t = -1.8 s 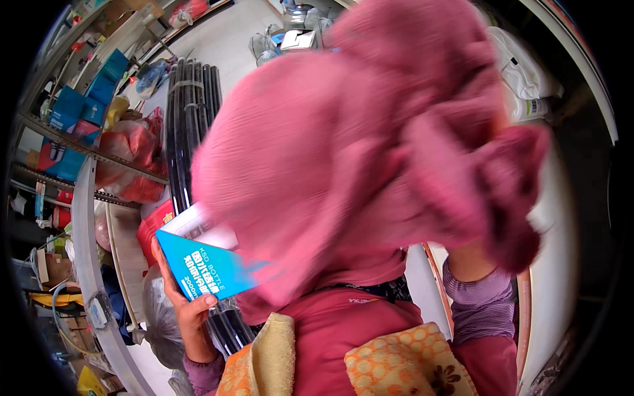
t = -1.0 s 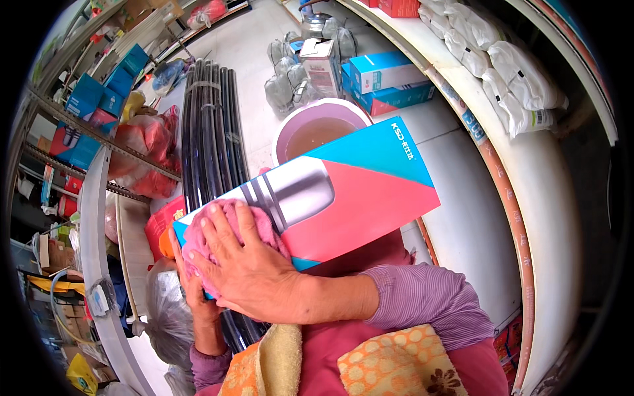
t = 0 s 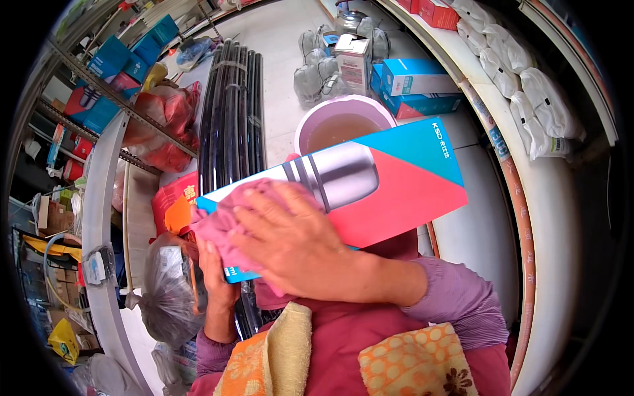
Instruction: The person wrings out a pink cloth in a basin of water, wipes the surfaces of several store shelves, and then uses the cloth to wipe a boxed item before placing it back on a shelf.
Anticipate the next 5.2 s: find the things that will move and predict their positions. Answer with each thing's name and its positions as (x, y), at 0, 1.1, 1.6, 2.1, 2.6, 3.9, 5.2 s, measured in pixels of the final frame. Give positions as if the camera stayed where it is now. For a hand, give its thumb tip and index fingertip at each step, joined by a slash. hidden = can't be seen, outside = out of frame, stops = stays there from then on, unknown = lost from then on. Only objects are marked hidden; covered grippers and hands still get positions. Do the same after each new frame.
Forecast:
pink cloth: (248, 223) (439, 156) (457, 205) (286, 209) (287, 205) (469, 155) (453, 153)
teal and red KSD bottle box: (337, 196) (304, 181) (308, 207) (304, 209) (329, 195) (329, 199) (344, 190)
left hand: (204, 243)/(202, 210) (221, 255)/(212, 217) (241, 284)/(190, 222) (260, 279)/(190, 219) (259, 274)/(208, 222) (214, 285)/(193, 230) (192, 232)/(199, 220)
right hand: (262, 263)/(244, 229) (439, 180)/(448, 131) (464, 221)/(469, 174) (291, 247)/(262, 199) (299, 244)/(279, 207) (484, 151)/(463, 136) (452, 155)/(429, 147)

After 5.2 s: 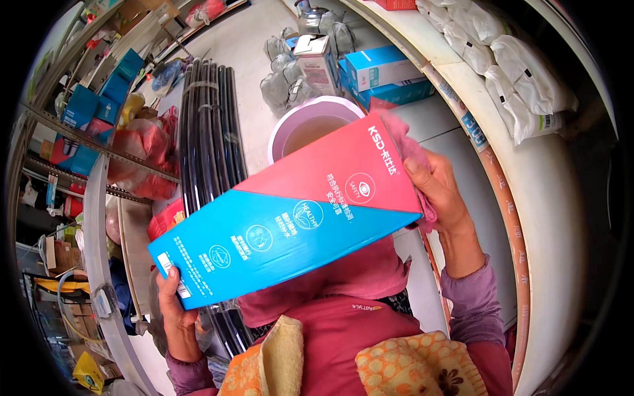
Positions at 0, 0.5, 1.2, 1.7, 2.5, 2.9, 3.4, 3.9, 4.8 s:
pink cloth: (411, 158) (413, 175) (258, 223) (201, 248) (416, 201) (430, 223) (418, 273) (373, 304) (569, 224)
teal and red KSD bottle box: (292, 216) (280, 206) (270, 227) (281, 222) (272, 234) (271, 257) (262, 267) (183, 285) outside
left hand: (169, 267)/(177, 253) (201, 302)/(182, 258) (179, 275)/(180, 251) (173, 279)/(184, 253) (171, 277)/(184, 259) (201, 311)/(205, 271) (204, 340)/(183, 294) (136, 343)/(110, 277) unknown
right hand: (407, 163)/(384, 154) (414, 208)/(398, 159) (280, 261)/(260, 230) (231, 273)/(201, 240) (419, 193)/(403, 174) (413, 249)/(412, 206) (415, 245)/(408, 224) (347, 305)/(339, 288) (526, 349)/(522, 197)

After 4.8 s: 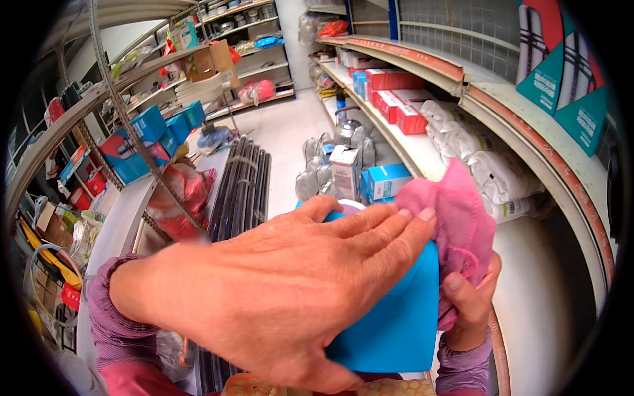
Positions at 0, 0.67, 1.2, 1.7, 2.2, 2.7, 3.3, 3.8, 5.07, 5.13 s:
pink cloth: (458, 228) (430, 215) (292, 242) (425, 230) (341, 309) (348, 292) (451, 257) (445, 227) (427, 163) (426, 140)
teal and red KSD bottle box: (381, 307) (327, 272) (313, 280) (241, 248) (224, 277) (256, 284) (342, 277) (343, 250) (312, 275) (315, 271)
left hand: (331, 354)/(414, 214) (279, 344)/(271, 194) (288, 315)/(269, 192) (156, 249)/(170, 187) (134, 271)/(143, 252) (165, 269)/(178, 255) (223, 274)/(233, 271) (285, 321)/(305, 319) (311, 354)/(253, 261) (317, 350)/(257, 257)
right hand: (451, 275)/(441, 229) (424, 246)/(418, 208) (387, 264)/(348, 227) (445, 211)/(428, 216) (344, 297)/(339, 283) (330, 285)/(325, 260) (435, 249)/(424, 213) (416, 232)/(402, 195) (381, 217)/(380, 173) (390, 202)/(384, 124)

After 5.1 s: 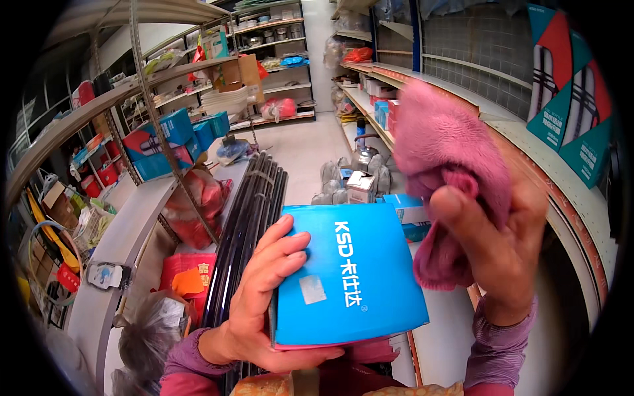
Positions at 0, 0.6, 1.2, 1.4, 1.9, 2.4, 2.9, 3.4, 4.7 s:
pink cloth: (451, 173) (288, 230) (299, 239) (322, 199) (282, 237) (401, 191) (359, 328) (363, 287) hidden
teal and red KSD bottle box: (349, 275) (341, 287) (343, 285) (362, 272) (347, 282) (314, 252) (314, 244) (303, 224) (323, 245)
left hand: (338, 350)/(304, 257) (344, 298)/(332, 235) (339, 324)/(357, 237) (352, 326)/(284, 195) (342, 307)/(308, 202) (273, 255)/(228, 176) (279, 236)/(248, 169) (285, 197)/(257, 175) (293, 279)/(297, 237)
right hand: (423, 217)/(420, 158) (334, 268)/(321, 229) (344, 283)/(314, 218) (345, 203)/(350, 197) (310, 223)/(306, 207) (405, 185)/(395, 183) (347, 327)/(355, 316) (359, 277)/(355, 276) (368, 251)/(356, 244)

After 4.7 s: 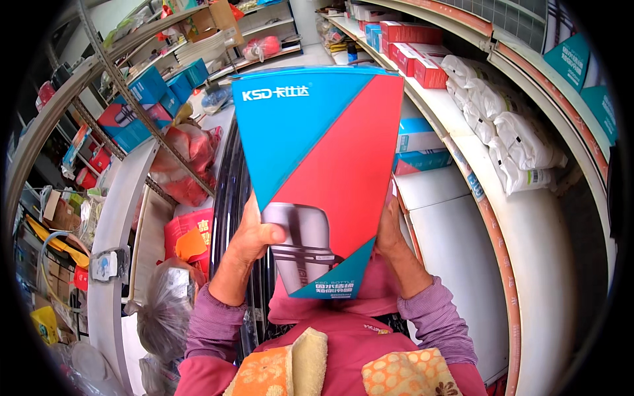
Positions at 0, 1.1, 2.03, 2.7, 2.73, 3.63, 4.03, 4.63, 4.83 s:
pink cloth: hidden (491, 156) (345, 165) (340, 8) outside (470, 100) (319, 168) (300, 201) (273, 154)
teal and red KSD bottle box: (319, 183) (331, 181) (340, 187) (346, 188) (346, 187) (359, 185) (298, 175) (230, 189) (225, 190)
left hand: (285, 232)/(287, 177) (300, 231)/(294, 170) (325, 231)/(292, 164) (335, 253)/(293, 174) (333, 256)/(291, 176) (337, 252)/(295, 173) (276, 217)/(272, 179) (194, 228)/(210, 201) (192, 236)/(205, 206)
right hand: (374, 187)/(359, 177) (470, 160)/(505, 123) (355, 200)/(335, 176) (365, 31)/outside (372, 37)/outside (480, 98)/(467, 85) (322, 222)/(311, 176) (295, 218)/(297, 167) (256, 170)/(259, 112)

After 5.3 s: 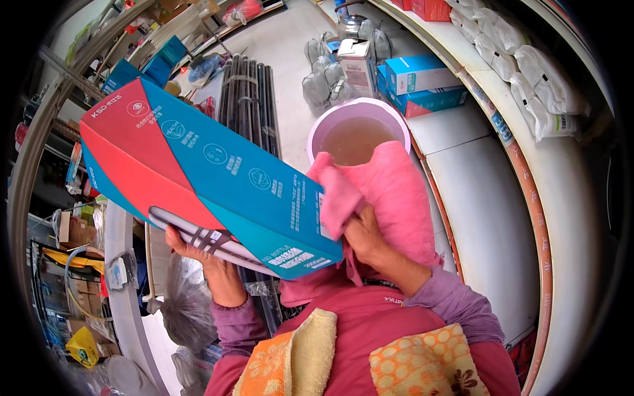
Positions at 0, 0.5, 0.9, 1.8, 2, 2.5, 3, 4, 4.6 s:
pink cloth: (339, 200) (352, 260) (361, 257) (480, 320) (480, 320) hidden hidden hidden hidden
teal and red KSD bottle box: (203, 183) (212, 184) (217, 182) (216, 21) hidden hidden hidden hidden hidden
left hand: (167, 232)/(180, 195) (169, 230)/(179, 196) (172, 215)/(185, 184) (148, 153)/(180, 103) (127, 23)/outside unknown
right hand: (332, 207)/(326, 191) (357, 217)/(326, 217) (378, 275)/(381, 262) (346, 217)/(404, 6) unknown

